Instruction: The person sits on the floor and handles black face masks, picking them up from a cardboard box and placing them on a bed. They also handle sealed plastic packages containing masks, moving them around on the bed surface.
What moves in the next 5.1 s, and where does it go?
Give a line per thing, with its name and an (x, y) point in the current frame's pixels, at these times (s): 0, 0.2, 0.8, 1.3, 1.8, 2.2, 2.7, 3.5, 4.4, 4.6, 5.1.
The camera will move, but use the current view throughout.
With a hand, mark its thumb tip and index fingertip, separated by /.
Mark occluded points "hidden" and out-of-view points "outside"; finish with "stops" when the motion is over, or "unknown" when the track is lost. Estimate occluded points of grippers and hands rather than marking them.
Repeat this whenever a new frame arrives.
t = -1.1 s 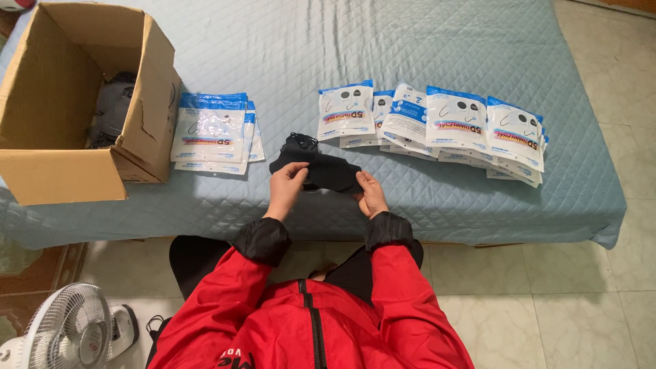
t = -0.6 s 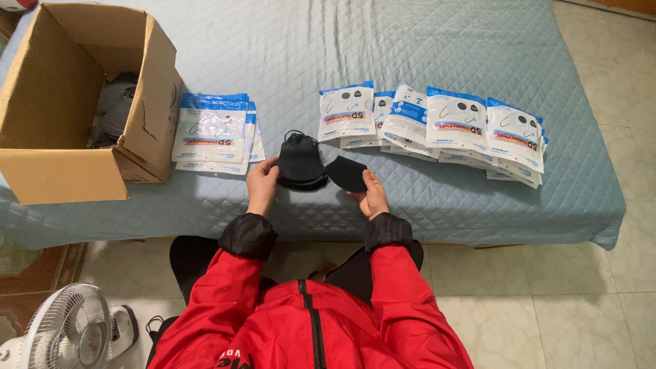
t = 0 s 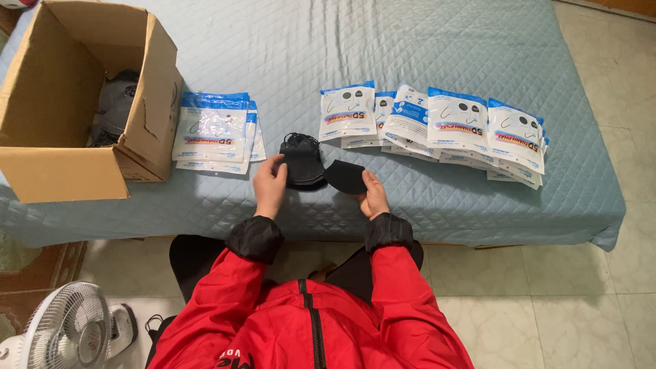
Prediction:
stack of black face masks: (303, 168) (303, 168) (303, 168) (303, 168) (303, 168) (303, 168) (298, 157) (309, 155) (259, 194) (233, 198) (207, 184)
black face mask: (345, 177) (345, 177) (342, 176) (343, 178) (344, 183) (363, 173) (302, 162) hidden hidden hidden hidden
black face mask: hidden hidden hidden (340, 175) (324, 159) (302, 159) hidden hidden hidden hidden hidden
left hand: (285, 166)/(284, 156) (312, 173)/(311, 160) (321, 180)/(320, 166) (324, 178)/(323, 170) (299, 161)/(301, 155) (278, 167)/(280, 159) (276, 154)/(276, 152) (307, 178)/(301, 166) (312, 205)/(303, 165) (300, 208)/(300, 179) (283, 184)/(274, 169)
right hand: (363, 170)/(358, 169) (362, 171)/(356, 169) (362, 170)/(358, 169) (362, 170)/(360, 171) (361, 170)/(358, 170) (377, 173)/(375, 174) (319, 158)/(320, 157) (309, 179)/(324, 161) (304, 193)/(308, 190) (289, 194)/(291, 190) (238, 165)/(232, 148)

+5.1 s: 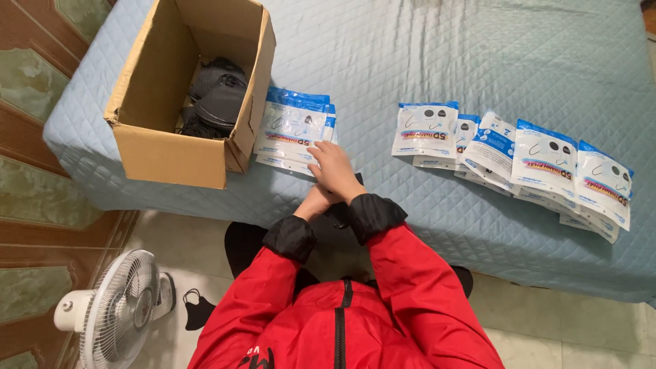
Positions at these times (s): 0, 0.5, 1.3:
stack of black face masks: (344, 208) (344, 193) (370, 224)
blue and white plastic mask package: (292, 126) (297, 121) (367, 174)
left hand: (357, 195)/(345, 177) (348, 200)/(343, 186) (355, 212)/(352, 194)
right hand: (310, 166)/(308, 149) (310, 151)/(314, 152) (370, 203)/(371, 204)

